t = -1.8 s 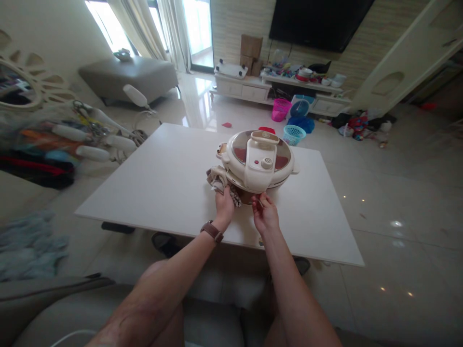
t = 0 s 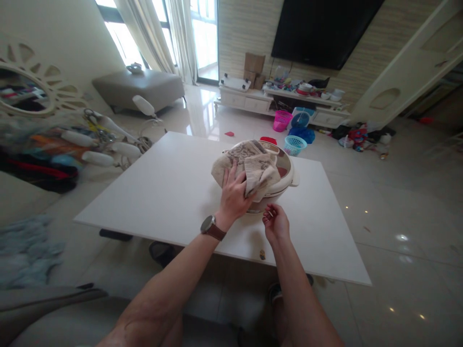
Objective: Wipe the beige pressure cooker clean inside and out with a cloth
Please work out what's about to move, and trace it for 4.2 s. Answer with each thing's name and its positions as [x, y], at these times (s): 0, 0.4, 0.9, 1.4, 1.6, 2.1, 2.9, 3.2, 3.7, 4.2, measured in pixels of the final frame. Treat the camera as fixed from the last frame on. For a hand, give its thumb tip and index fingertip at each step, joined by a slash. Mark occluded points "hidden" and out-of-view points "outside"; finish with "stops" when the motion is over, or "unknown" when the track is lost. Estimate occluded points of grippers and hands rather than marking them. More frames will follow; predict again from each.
beige patterned cloth: [246, 169] [228, 162] [213, 176] [227, 199] [219, 183] [242, 166] [224, 160] [221, 162] [217, 179] [228, 202]
left hand: [258, 191]/[257, 181] [235, 176]/[234, 171] [217, 179]/[220, 178] [225, 196]/[230, 195] [218, 184]/[219, 181] [245, 191]/[246, 181] [228, 173]/[229, 168] [224, 172]/[225, 167] [220, 180]/[221, 178] [229, 199]/[233, 198]

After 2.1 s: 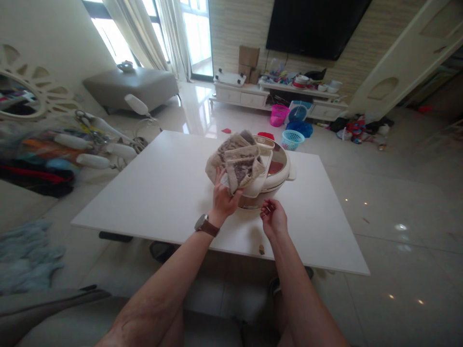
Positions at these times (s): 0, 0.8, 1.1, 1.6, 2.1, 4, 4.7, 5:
beige patterned cloth: [237, 162] [219, 156] [215, 159] [213, 175] [225, 199] [214, 158] [216, 189] [217, 190]
left hand: [241, 186]/[242, 177] [223, 170]/[224, 164] [219, 168]/[220, 163] [216, 177]/[217, 175] [226, 195]/[230, 195] [214, 167]/[212, 162] [216, 188]/[220, 187] unknown

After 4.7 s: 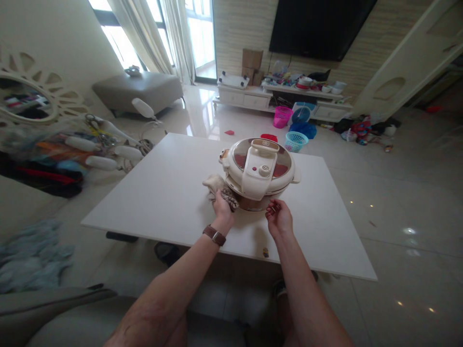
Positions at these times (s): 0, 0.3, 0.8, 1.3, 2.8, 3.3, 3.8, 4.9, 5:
beige patterned cloth: [221, 191] [222, 192] [224, 195] [228, 200] [228, 160] [233, 163] [236, 162] [221, 187] [223, 193]

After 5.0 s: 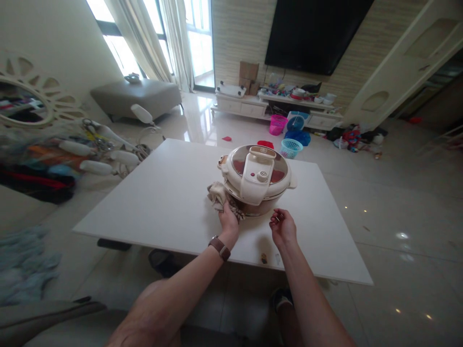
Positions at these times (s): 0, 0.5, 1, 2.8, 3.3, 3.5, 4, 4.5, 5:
beige patterned cloth: [222, 199] [241, 230] [244, 241] [290, 181] [287, 203] [281, 208] [265, 218] [272, 212] [280, 204]
left hand: [227, 200]/[227, 197] [225, 216]/[235, 216] [221, 216]/[235, 220] [225, 206]/[228, 205] [225, 206]/[227, 205] [227, 206]/[228, 205] [230, 202]/[232, 199] [231, 194]/[231, 196] [235, 194]/[233, 196]
right hand: [278, 210]/[278, 210] [262, 221]/[261, 224] [269, 236]/[259, 233] [277, 194]/[282, 190] [276, 203]/[279, 201] [272, 209]/[278, 205] [266, 214]/[269, 210] unknown

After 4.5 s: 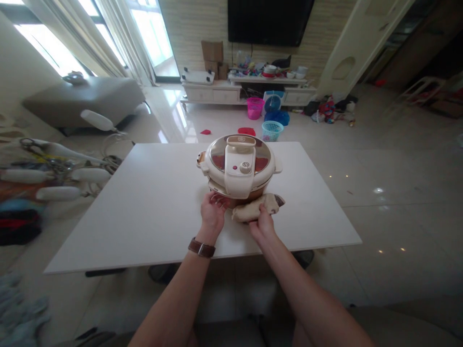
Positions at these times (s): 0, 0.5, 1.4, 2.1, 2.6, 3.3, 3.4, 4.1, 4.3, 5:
beige patterned cloth: [262, 200] [268, 191] [280, 176] [291, 151] [265, 158] [272, 161] [273, 161] [253, 165] [241, 169] [274, 178]

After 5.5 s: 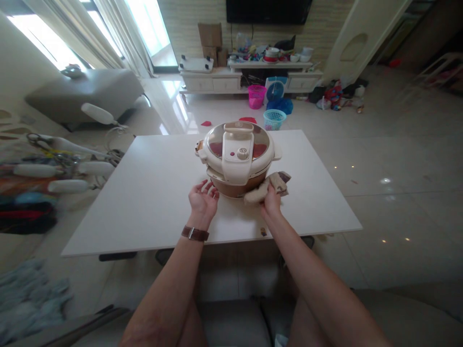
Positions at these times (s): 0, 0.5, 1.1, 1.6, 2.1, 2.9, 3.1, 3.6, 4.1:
beige patterned cloth: [270, 188] [258, 193] [239, 200] [269, 188] [261, 188] [269, 168] [273, 172] [266, 186] hidden
left hand: [204, 184]/[206, 181] [194, 183]/[196, 179] [185, 183]/[187, 179] [184, 185]/[186, 182] [201, 182]/[205, 176] [214, 183]/[213, 171] stops

